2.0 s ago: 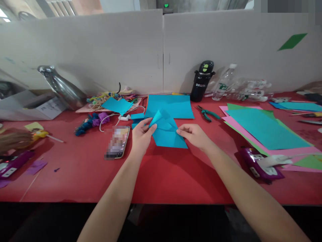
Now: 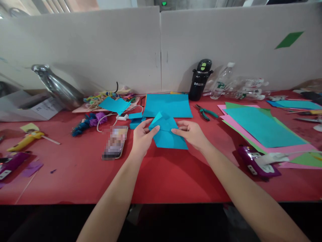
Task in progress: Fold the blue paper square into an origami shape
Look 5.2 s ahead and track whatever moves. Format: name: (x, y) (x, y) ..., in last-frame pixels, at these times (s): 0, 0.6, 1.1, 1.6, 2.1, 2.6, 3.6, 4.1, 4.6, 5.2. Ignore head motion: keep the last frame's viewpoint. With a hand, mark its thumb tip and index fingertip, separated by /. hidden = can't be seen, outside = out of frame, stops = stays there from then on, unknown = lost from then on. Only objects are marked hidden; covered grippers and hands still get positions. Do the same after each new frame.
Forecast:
left hand: (160, 126)/(155, 119) (156, 125)/(151, 119) (157, 125)/(152, 119) (157, 125)/(152, 119) (163, 130)/(151, 118) (158, 125)/(150, 118) (178, 147)/(180, 137) (179, 149)/(174, 134) (161, 130)/(154, 123) (156, 126)/(153, 122)
right hand: (172, 130)/(172, 125) (171, 131)/(173, 128) (173, 129)/(174, 127) (173, 131)/(175, 129) (171, 131)/(177, 131) (171, 131)/(178, 131) (177, 134)/(181, 132) (178, 134)/(182, 132) (177, 129)/(184, 130) (176, 129)/(184, 129)

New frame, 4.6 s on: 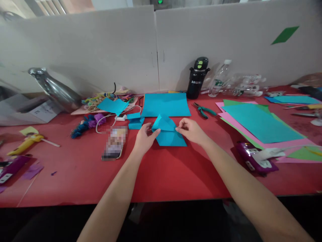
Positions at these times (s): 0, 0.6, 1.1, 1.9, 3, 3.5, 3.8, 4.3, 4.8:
folded blue origami paper: (167, 132) (166, 132) (165, 133) (162, 132) (163, 132) (166, 136) (174, 137) stops
left hand: (160, 129)/(153, 123) (155, 125)/(152, 121) (161, 129)/(154, 121) (159, 127)/(148, 118) (152, 123)/(148, 121) (154, 126)/(152, 123) (167, 138)/(171, 136) (179, 151)/(176, 135) unknown
right hand: (175, 128)/(182, 128) (174, 128)/(182, 128) (172, 130)/(180, 130) (170, 130)/(179, 130) (171, 129)/(181, 130) (174, 130)/(181, 130) (181, 132)/(183, 132) (183, 133)/(184, 133) (181, 132)/(183, 131)

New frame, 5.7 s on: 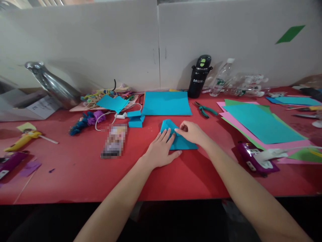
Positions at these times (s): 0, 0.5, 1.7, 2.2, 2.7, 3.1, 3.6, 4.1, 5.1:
folded blue origami paper: (177, 136) (176, 136) (175, 136) (175, 136) (174, 136) (174, 136) (170, 128) (170, 140) (175, 146)
left hand: (181, 152)/(175, 133) (181, 152)/(173, 133) (173, 152)/(168, 132) (165, 149)/(163, 136) (162, 144)/(162, 138) (162, 144)/(162, 139) (159, 126)/(155, 121) (163, 129)/(158, 126) (168, 134)/(167, 127)
right hand: (176, 130)/(182, 131) (180, 133)/(186, 133) (179, 134)/(186, 132) (179, 134)/(186, 132) (179, 135)/(184, 132) (178, 134)/(182, 131) (177, 125)/(185, 123) (175, 127)/(179, 126) (172, 130)/(171, 126)

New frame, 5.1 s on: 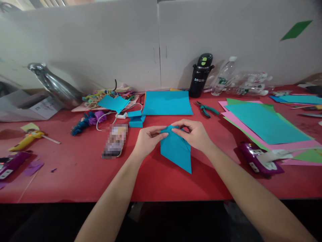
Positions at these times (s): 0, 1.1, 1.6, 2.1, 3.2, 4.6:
folded blue origami paper: (176, 147) (169, 130) (168, 132) (169, 136) (168, 131) (168, 138)
left hand: (169, 134)/(167, 128) (154, 122)/(155, 122) (168, 143)/(165, 121) (169, 138)/(167, 133) (164, 134)/(168, 135) (159, 128)/(159, 124)
right hand: (173, 130)/(172, 126) (178, 127)/(171, 118) (176, 135)/(172, 133) (174, 138)/(168, 132) (176, 132)/(173, 134) (176, 134)/(177, 135)

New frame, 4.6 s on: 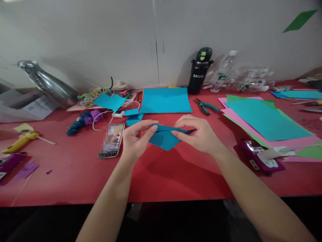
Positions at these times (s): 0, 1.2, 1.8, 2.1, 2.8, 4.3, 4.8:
folded blue origami paper: (166, 136) (166, 141) (165, 140) (166, 141) (167, 134) (164, 127) (166, 127)
left hand: (156, 127)/(157, 123) (155, 126)/(155, 124) (156, 126)/(156, 125) (157, 126)/(157, 125) (164, 136)/(161, 119) (156, 128)/(155, 125) (155, 130)/(156, 128)
right hand: (174, 132)/(175, 134) (175, 130)/(174, 135) (172, 134)/(174, 137) (173, 133)/(174, 137) (176, 127)/(178, 131) (177, 125)/(177, 128) (177, 129)/(172, 124)

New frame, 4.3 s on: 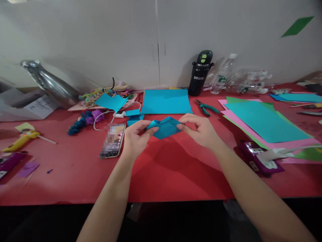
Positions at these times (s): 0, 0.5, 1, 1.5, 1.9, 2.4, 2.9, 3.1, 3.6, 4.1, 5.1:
folded blue origami paper: (166, 128) (167, 127) (169, 122) (166, 115) (168, 118) (169, 119) (170, 117) (171, 117) (175, 119) (172, 120) (170, 121)
left hand: (157, 128)/(156, 126) (156, 130)/(157, 128) (147, 120)/(155, 117) (153, 125)/(150, 123) (158, 127)/(154, 125) (161, 130)/(159, 125) (162, 132)/(162, 129) (162, 131)/(161, 129) (167, 133)/(166, 129) (168, 132)/(164, 128) (171, 131)/(167, 124)
right hand: (178, 126)/(178, 129) (178, 129)/(173, 124) (185, 123)/(175, 125) (191, 117)/(188, 108) (174, 123)/(176, 130) (175, 122)/(173, 127) (177, 120)/(177, 128) (177, 120)/(179, 128) (171, 127)/(171, 125) (171, 125)/(171, 126) (177, 121)/(177, 127)

